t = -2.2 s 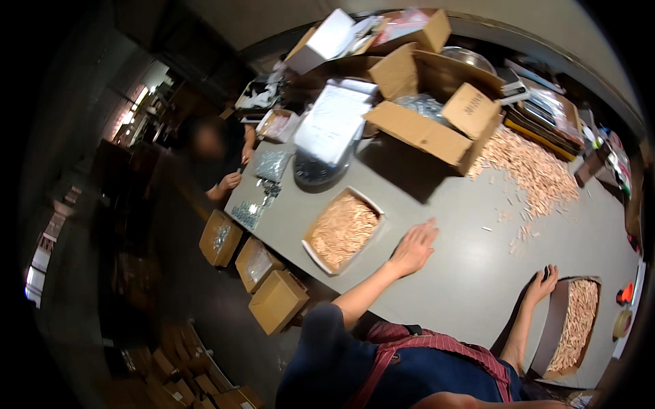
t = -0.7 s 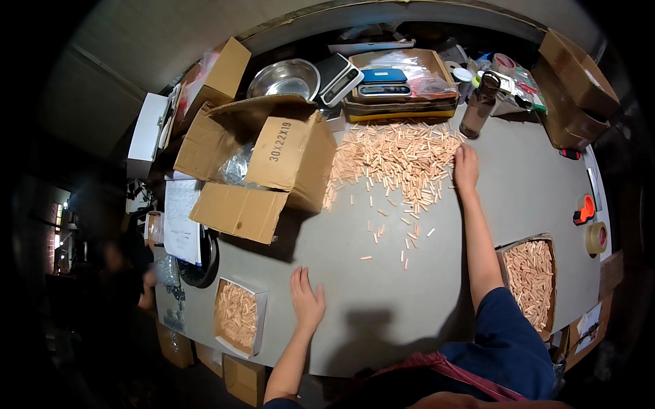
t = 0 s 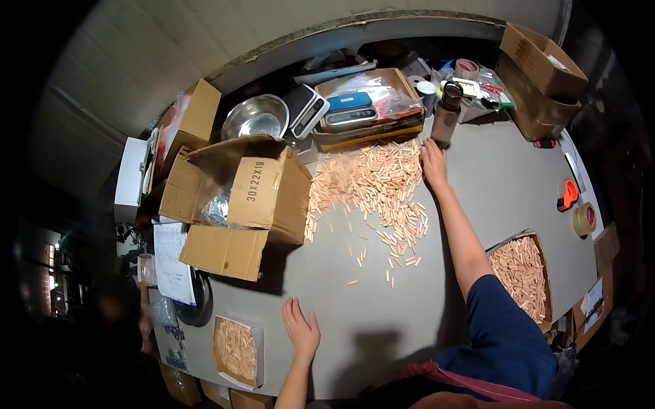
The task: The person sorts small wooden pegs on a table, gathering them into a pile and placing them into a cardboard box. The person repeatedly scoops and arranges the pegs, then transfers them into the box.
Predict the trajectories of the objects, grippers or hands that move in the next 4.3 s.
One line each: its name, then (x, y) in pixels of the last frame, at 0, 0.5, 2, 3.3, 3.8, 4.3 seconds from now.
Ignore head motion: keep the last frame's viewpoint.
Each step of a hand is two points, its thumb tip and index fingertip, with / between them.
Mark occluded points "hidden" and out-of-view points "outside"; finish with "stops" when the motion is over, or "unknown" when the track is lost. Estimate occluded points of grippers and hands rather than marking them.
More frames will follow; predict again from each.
pile of small wooden pegs: (376, 184) (372, 189) (370, 210) stops
left hand: (311, 314)/(295, 299) (311, 315)/(294, 300) (305, 250)/(292, 258) stops
right hand: (421, 149)/(424, 142) (396, 168)/(400, 153) (379, 139)/(387, 140) (401, 134)/(396, 125) (414, 117)/(410, 107) (413, 122)/(410, 119)

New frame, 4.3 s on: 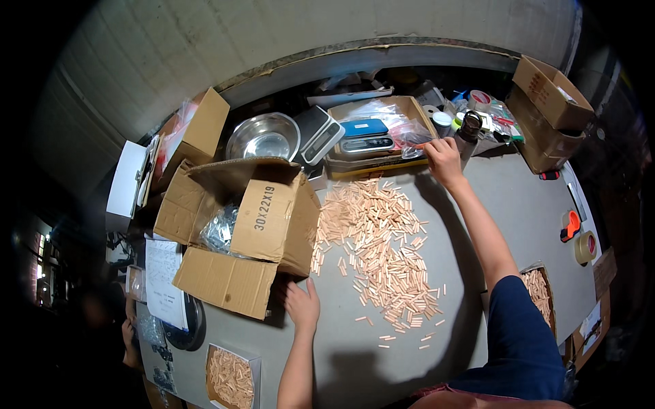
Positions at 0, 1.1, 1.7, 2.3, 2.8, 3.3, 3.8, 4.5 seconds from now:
pile of small wooden pegs: (379, 241) (379, 241) (379, 243) (376, 248) (380, 252) (385, 252) (385, 255) (386, 247)
right hand: (429, 154)/(427, 150) (421, 161)/(419, 141) (403, 185)/(398, 176) (365, 214)/(361, 203) (338, 215)/(337, 202) (321, 214)/(322, 203) (336, 247)/(335, 240) (333, 272)/(329, 271)

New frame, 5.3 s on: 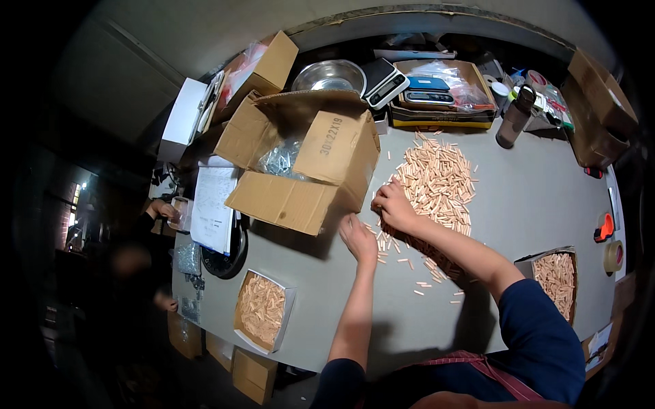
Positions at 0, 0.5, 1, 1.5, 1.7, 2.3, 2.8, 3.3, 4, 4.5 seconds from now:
pile of small wooden pegs: (432, 196) (430, 209) (429, 207) (426, 208) (425, 209) (427, 211) (426, 226) (422, 230) (425, 232) (425, 236)
left hand: (361, 225)/(353, 216) (380, 226)/(375, 217) (376, 226)/(374, 218) (373, 226)/(371, 219) (373, 225)/(371, 218) (376, 228)/(372, 220) (377, 229)/(373, 219) (369, 225)/(371, 218) (368, 225)/(370, 220) (361, 226)/(364, 222)
right hand: (379, 210)/(375, 210) (423, 146)/(423, 136) (433, 140)/(434, 135) (419, 138)/(419, 136) (419, 133)/(420, 135) (418, 179)/(410, 166) (400, 184)/(393, 168) (383, 192)/(381, 185) (378, 209)/(373, 202) (372, 223)/(370, 217)

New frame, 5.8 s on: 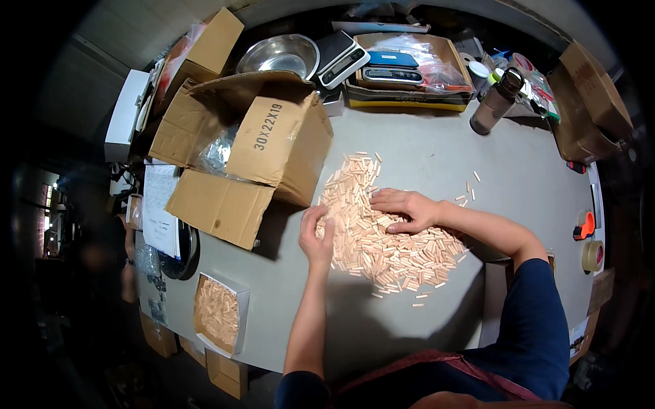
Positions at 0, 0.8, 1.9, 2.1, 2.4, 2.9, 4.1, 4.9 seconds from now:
pile of small wooden pegs: (387, 230) (388, 242) (395, 263) (393, 267) (384, 269) (396, 266) (391, 267) (385, 275)
left hand: (331, 220)/(324, 212) (339, 216)/(321, 196) (341, 255)/(328, 238) (339, 271)/(330, 254) (311, 259)/(299, 241) (332, 270)/(320, 243) (324, 259)/(322, 236) (337, 234)/(334, 212)
right hand: (391, 231)/(375, 207) (338, 187)/(328, 175) (339, 254)/(330, 238) (343, 268)/(330, 253) (340, 204)/(334, 177) (337, 275)/(325, 251) (427, 212)/(421, 207) (417, 201)/(414, 186)

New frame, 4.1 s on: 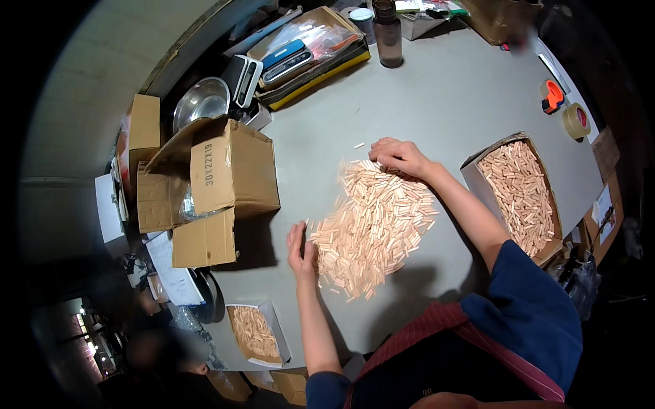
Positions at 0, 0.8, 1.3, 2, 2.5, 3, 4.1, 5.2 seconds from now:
pile of small wooden pegs: (374, 223) (372, 233) (377, 237) (383, 256) (383, 253) (382, 255) (385, 263) (390, 274)
left hand: (313, 243)/(305, 226) (313, 217)/(305, 201) (334, 193)/(335, 178) (357, 235)/(359, 219) (303, 301)/(285, 294) (317, 261)/(297, 249) (325, 226)/(320, 210) (349, 249)/(346, 230)
right hand: (379, 160)/(375, 158) (364, 155)/(358, 144) (344, 183)/(337, 174) (367, 225)/(361, 217) (447, 197)/(449, 175) (409, 162)/(406, 153) (411, 186)/(403, 173) (393, 239)/(382, 212)

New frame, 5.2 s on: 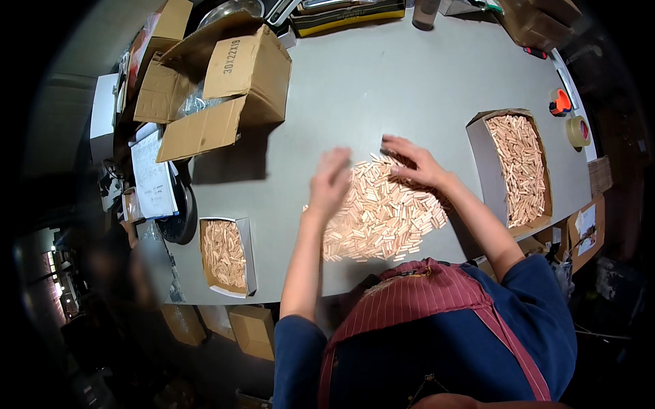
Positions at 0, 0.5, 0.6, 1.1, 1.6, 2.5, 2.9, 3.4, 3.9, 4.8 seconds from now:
larger cardboard box of pegs: (514, 169) (514, 169) (514, 169) (514, 169) (514, 169) (517, 167) (515, 195) (507, 252) (481, 291) (384, 294)
left hand: (345, 173)/(346, 155) (288, 222)/(282, 208) (284, 236)/(274, 221) (280, 277)/(261, 262) (288, 290)/(271, 268) (287, 275)/(290, 269) (363, 309)/(375, 310) (485, 255)/(498, 256) (436, 262)/(456, 268) (327, 295)/(344, 279)
right hand: (392, 172)/(385, 147) (378, 183)/(366, 155) (399, 170)/(392, 145) (471, 224)/(475, 205) (473, 225)/(476, 205) (509, 196)/(519, 189) (514, 230)/(524, 228) (503, 295)/(512, 299) (472, 353)/(479, 357) (425, 326)/(425, 325)

